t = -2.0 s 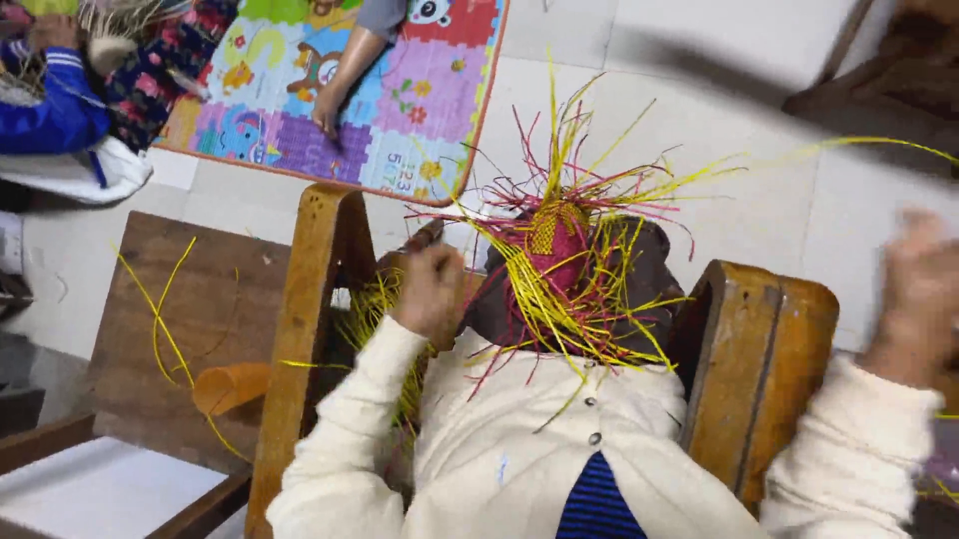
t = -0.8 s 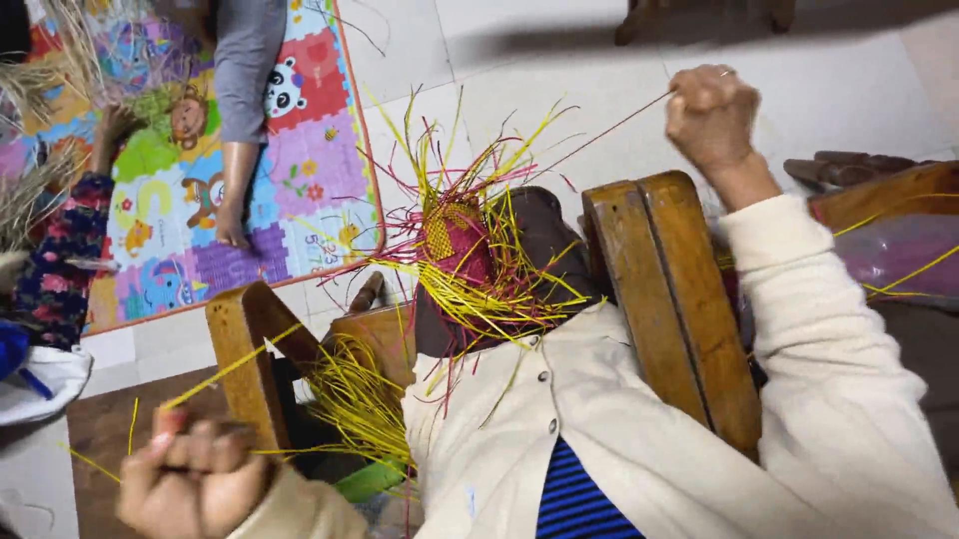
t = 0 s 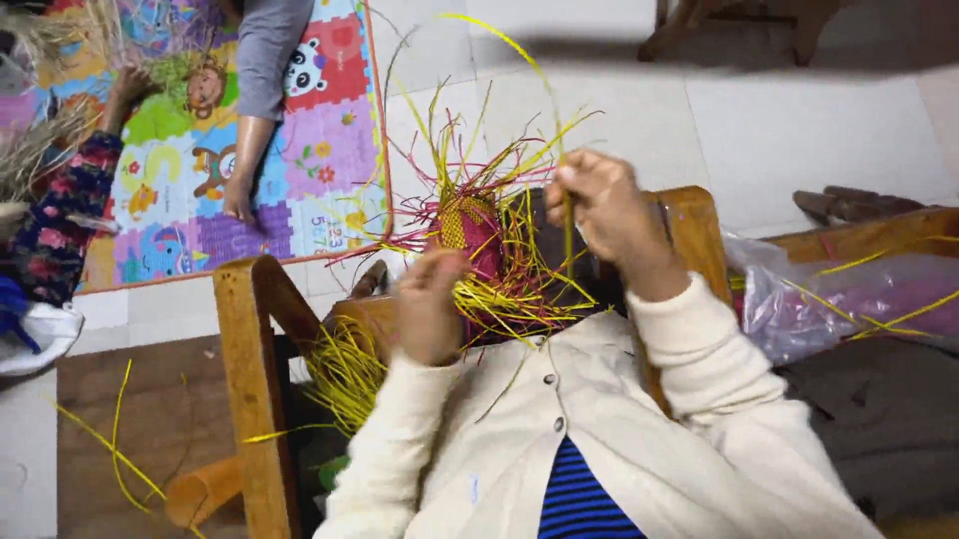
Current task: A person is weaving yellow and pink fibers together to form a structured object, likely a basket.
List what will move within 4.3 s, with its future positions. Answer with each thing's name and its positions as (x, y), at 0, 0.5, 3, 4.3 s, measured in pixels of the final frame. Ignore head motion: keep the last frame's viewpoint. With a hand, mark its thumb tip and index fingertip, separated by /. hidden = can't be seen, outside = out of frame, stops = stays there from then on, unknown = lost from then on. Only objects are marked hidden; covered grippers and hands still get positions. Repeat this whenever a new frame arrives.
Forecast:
long yellow fiber strand: (477, 22) (364, 153) (833, 272) (510, 348)
left hand: (436, 264)/(437, 263) (501, 247)/(502, 243) (413, 318)/(421, 305) (485, 349)/(487, 348)
right hand: (564, 168)/(564, 171) (507, 232)/(502, 235) (924, 250)/(915, 219) (533, 356)/(529, 355)

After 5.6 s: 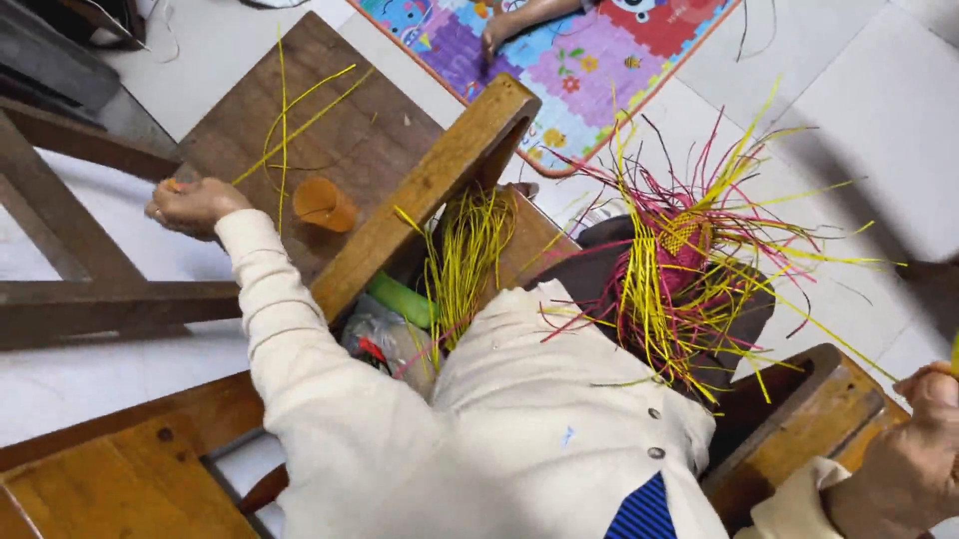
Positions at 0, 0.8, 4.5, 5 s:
long yellow fiber strand: (832, 337) (788, 339) (836, 488) (934, 500)
left hand: (192, 204)/(185, 187) (666, 308)/(664, 322) (628, 345)/(630, 346) (643, 357)/(640, 361)
right hand: (942, 378)/(912, 383) (697, 316)/(685, 310) unknown

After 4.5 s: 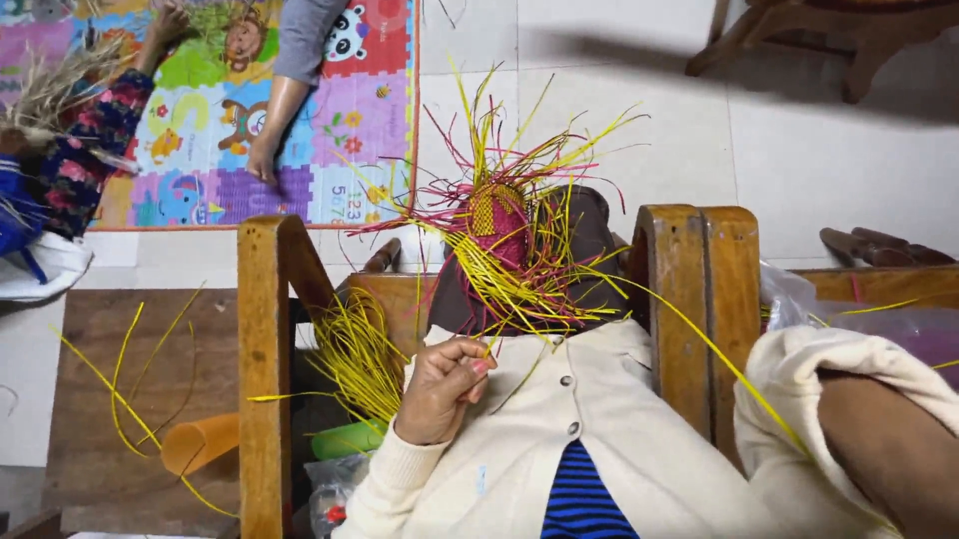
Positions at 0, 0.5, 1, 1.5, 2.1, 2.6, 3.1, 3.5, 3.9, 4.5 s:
long yellow fiber strand: (701, 338) (710, 335) (742, 440) (682, 382) (519, 230) (450, 113) (470, 148) (496, 137) (588, 196) (484, 271)
left hand: (487, 362)/(491, 360) (496, 369)/(501, 370) (493, 338)/(508, 332) (486, 362)/(498, 371) (372, 375)/(382, 365) (500, 272)/(511, 277) (513, 284)/(522, 288) (520, 301)/(531, 313) (478, 337)/(485, 354) (466, 222)/(475, 210)

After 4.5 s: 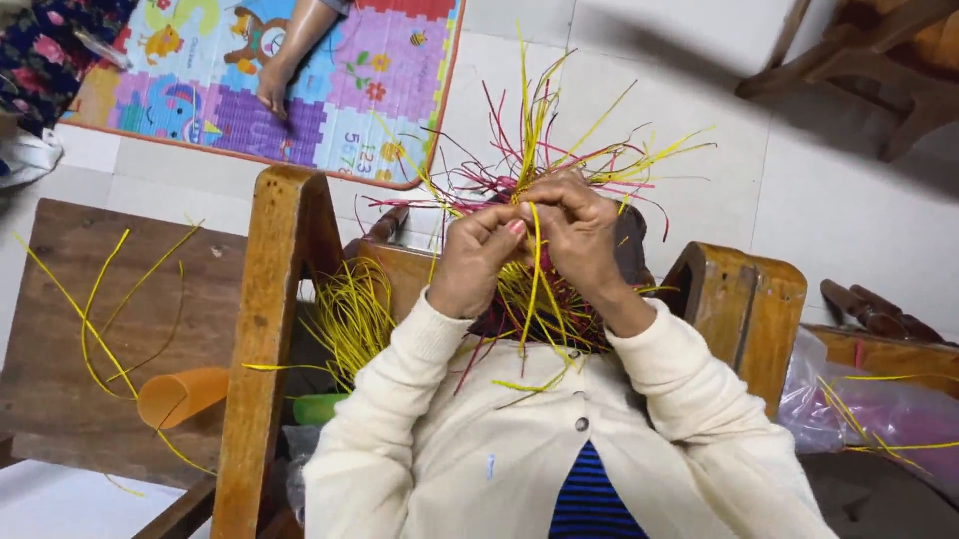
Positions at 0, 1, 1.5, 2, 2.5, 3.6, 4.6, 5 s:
yellow and pink woven basket: (521, 240) (521, 240) (531, 227) (534, 221) (535, 215) (530, 223) stops
left hand: (521, 226)/(532, 213) (458, 230)/(464, 228) (492, 236)/(488, 232) (503, 236)/(503, 240) (504, 247)/(517, 232) (495, 239)/(499, 250) (505, 244)/(503, 243) (503, 239)/(498, 233)
right hand: (523, 202)/(522, 200) (547, 208)/(549, 204) (522, 253)/(522, 254) (523, 249)/(519, 245) (514, 249)/(500, 217) (537, 224)/(537, 230) (506, 248)/(490, 245) (534, 228)/(530, 229)

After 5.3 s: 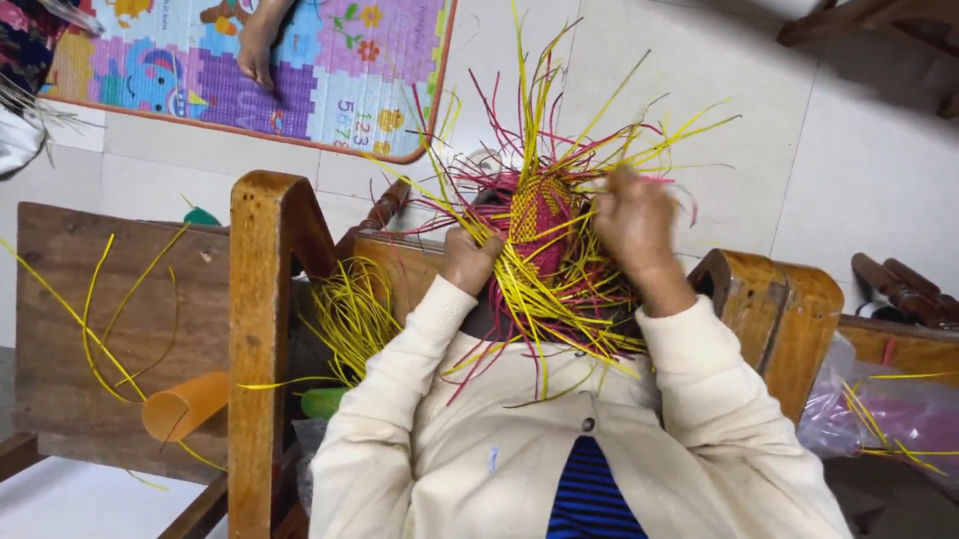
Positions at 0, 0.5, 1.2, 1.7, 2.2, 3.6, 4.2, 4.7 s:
left hand: (503, 239)/(507, 238) (499, 238)/(503, 239) (485, 223)/(496, 215) (487, 246)/(489, 239) (504, 234)/(500, 247) (505, 238)/(510, 242) (509, 240)/(508, 251) (502, 240)/(506, 240)
right hand: (611, 201)/(609, 201) (525, 248)/(518, 237) (530, 245)/(525, 249) (527, 247)/(526, 255) (523, 249)/(527, 255) (529, 259)/(521, 257) (515, 228)/(508, 232) (521, 256)/(519, 252)

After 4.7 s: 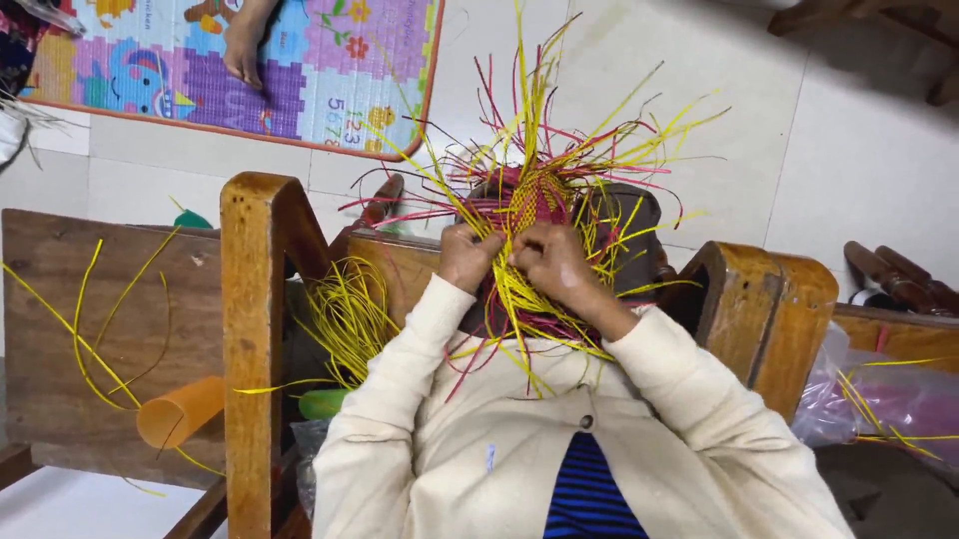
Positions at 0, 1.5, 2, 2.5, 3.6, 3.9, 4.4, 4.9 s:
right hand: (514, 254)/(512, 249) (506, 225)/(493, 216) (510, 232)/(505, 229) (500, 223)/(505, 224) (522, 264)/(515, 276) (512, 263)/(510, 266) (521, 255)/(512, 251) (527, 196)/(522, 190)

